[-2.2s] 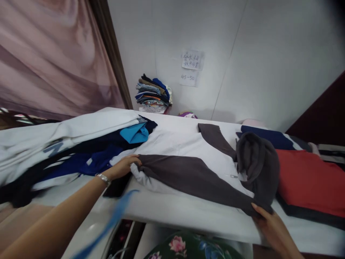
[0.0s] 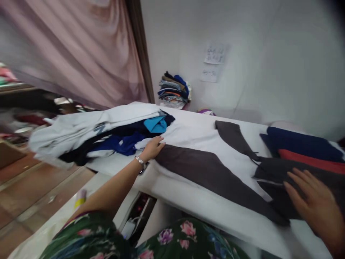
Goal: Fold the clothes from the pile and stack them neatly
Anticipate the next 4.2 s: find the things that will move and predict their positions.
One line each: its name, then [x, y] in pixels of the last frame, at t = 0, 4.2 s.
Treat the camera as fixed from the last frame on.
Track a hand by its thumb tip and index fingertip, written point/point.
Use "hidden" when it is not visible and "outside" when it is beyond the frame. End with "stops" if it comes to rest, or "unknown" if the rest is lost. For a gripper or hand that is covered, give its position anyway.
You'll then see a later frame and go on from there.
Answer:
right hand: [282, 189]/[279, 172] [202, 189]/[200, 175]

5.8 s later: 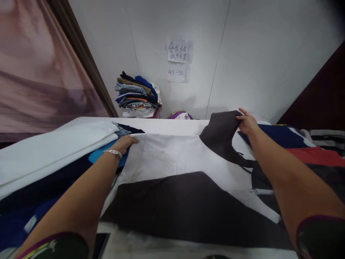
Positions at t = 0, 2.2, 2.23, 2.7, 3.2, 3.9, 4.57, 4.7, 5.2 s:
white and dark gray hoodie: [194, 176] [222, 202] [222, 204] [225, 221] [244, 239] [241, 236] [230, 222] [223, 208] [214, 199]
left hand: [143, 138]/[139, 138] [141, 190]/[149, 179] [145, 191]/[152, 180] [208, 203]/[206, 187] outside unknown
right hand: [236, 118]/[239, 108] [298, 233]/[301, 198] [300, 235]/[303, 200] outside/[325, 243] outside [258, 210]/[241, 184] [251, 177]/[246, 176] [251, 178]/[245, 177] [245, 171]/[243, 171]

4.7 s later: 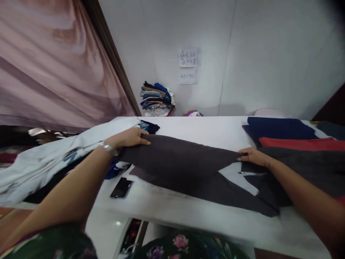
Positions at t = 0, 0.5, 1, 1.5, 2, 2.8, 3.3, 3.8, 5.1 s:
white and dark gray hoodie: [202, 171] [203, 172] [203, 172] [189, 170] [194, 167] [186, 170] [182, 167] [190, 169] [182, 169]
left hand: [151, 146]/[150, 144] [152, 144]/[150, 145] [160, 144]/[158, 139] [162, 156]/[168, 154] [170, 152]/[172, 146] [200, 155]/[205, 153] [194, 153]/[202, 152] [221, 156]/[231, 155] [186, 154]/[194, 158]
right hand: [236, 159]/[235, 160] [235, 155]/[236, 157] [232, 152]/[230, 151] [213, 162]/[212, 153] [332, 164]/outside [257, 145]/[256, 131] [250, 181]/[246, 171] [234, 177]/[248, 156] [194, 184]/[188, 170]

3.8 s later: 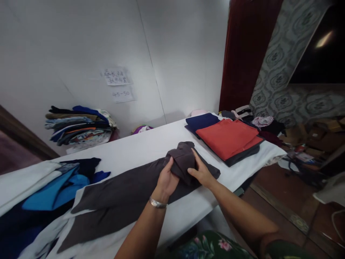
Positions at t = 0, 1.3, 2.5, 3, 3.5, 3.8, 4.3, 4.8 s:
white and dark gray hoodie: [151, 186] [144, 192] [140, 191] [141, 190] [139, 191] [142, 190] [139, 193] [140, 193]
left hand: [173, 158]/[180, 154] [143, 174]/[153, 173] [134, 174]/[133, 173] [132, 177]/[132, 177] [174, 185]/[172, 177] [186, 185]/[187, 182] [182, 188]/[185, 186] [149, 175]/[144, 168]
right hand: [187, 169]/[190, 149] [160, 198]/[149, 188] [198, 191]/[189, 183] [195, 192]/[186, 184] [205, 187]/[198, 175] [201, 179]/[197, 178] [203, 183]/[195, 183] [203, 193]/[198, 189]

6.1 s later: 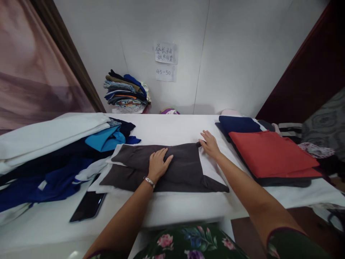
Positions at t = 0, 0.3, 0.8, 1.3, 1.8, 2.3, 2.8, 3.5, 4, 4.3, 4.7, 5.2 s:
white and dark gray hoodie: [164, 169] [165, 169] [163, 168] [162, 169] [163, 168] [164, 168] [189, 166] [189, 167] [187, 169] [193, 172] stops
left hand: [171, 156]/[169, 149] [165, 151]/[166, 150] [161, 146]/[159, 148] [159, 148]/[157, 151] [178, 160]/[176, 150] [176, 162]/[174, 151] [195, 163]/[191, 152] [209, 178]/[212, 168] [202, 174]/[203, 166] [188, 170]/[184, 156] stops
right hand: [199, 142]/[199, 135] [194, 153]/[194, 148] [196, 146]/[196, 147] [194, 148]/[195, 144] [192, 149]/[192, 147] [215, 162]/[214, 160] [234, 161]/[233, 157] [245, 182]/[237, 173] [244, 182]/[237, 180] [239, 190]/[234, 175] [207, 170]/[206, 159] [204, 166]/[204, 157]

